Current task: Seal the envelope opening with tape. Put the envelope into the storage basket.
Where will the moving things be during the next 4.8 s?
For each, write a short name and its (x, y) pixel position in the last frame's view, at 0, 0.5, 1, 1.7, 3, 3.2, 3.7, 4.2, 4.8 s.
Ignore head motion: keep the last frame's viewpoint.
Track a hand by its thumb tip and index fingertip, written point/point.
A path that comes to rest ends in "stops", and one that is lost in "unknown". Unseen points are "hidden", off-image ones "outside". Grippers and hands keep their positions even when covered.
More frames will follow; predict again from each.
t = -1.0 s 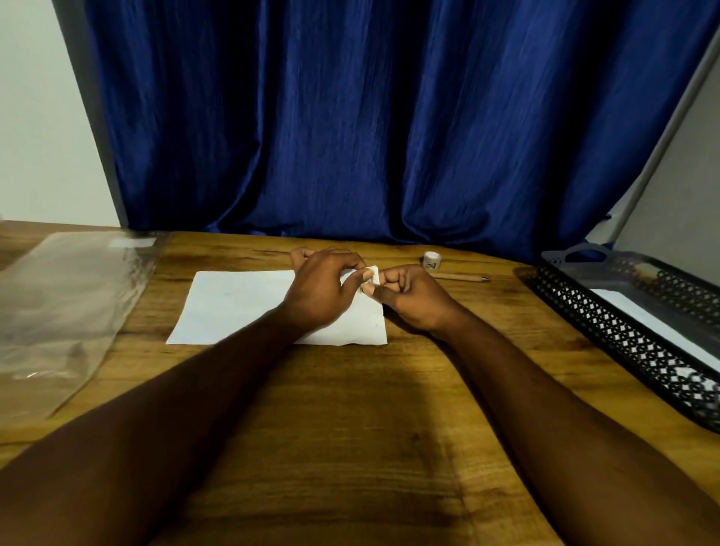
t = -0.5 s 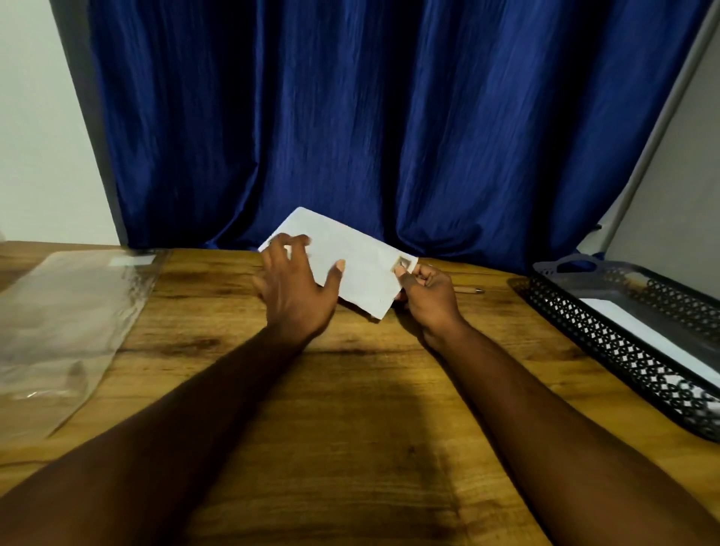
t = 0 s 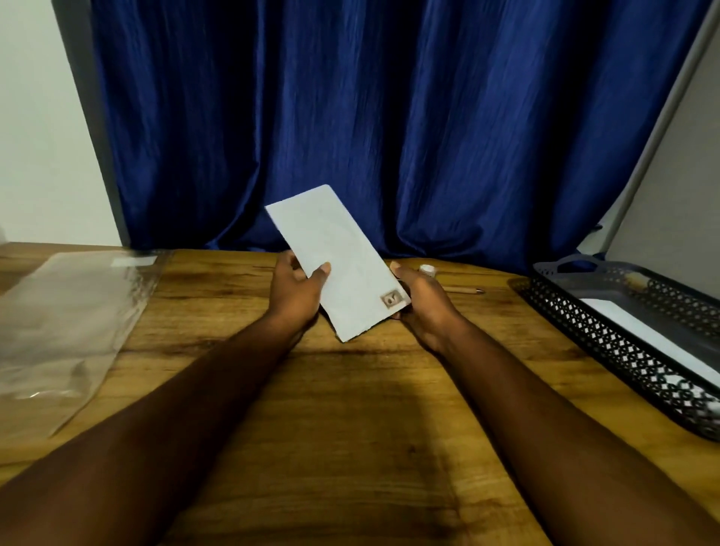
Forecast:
white stamped envelope: (336, 261) (386, 270) (615, 194) (702, 339) (680, 328) stops
small white tape roll: (428, 271) (428, 271) (428, 271) (428, 271) (428, 271) (428, 271) (441, 273) stops
left hand: (326, 264)/(306, 253) (344, 261)/(336, 265) (479, 261)/(456, 265) (605, 309)/(585, 318) (371, 301)/(356, 296) (392, 287)/(384, 274) (440, 272)/(442, 272) (416, 273)/(414, 263) (250, 282)/(207, 262)
right hand: (390, 270)/(379, 277) (403, 272)/(398, 273) (600, 209)/(585, 209) (683, 330)/(683, 325) (425, 299)/(423, 297) (450, 294)/(453, 280) (452, 288)/(444, 281) (452, 283)/(452, 280) (323, 311)/(322, 305)

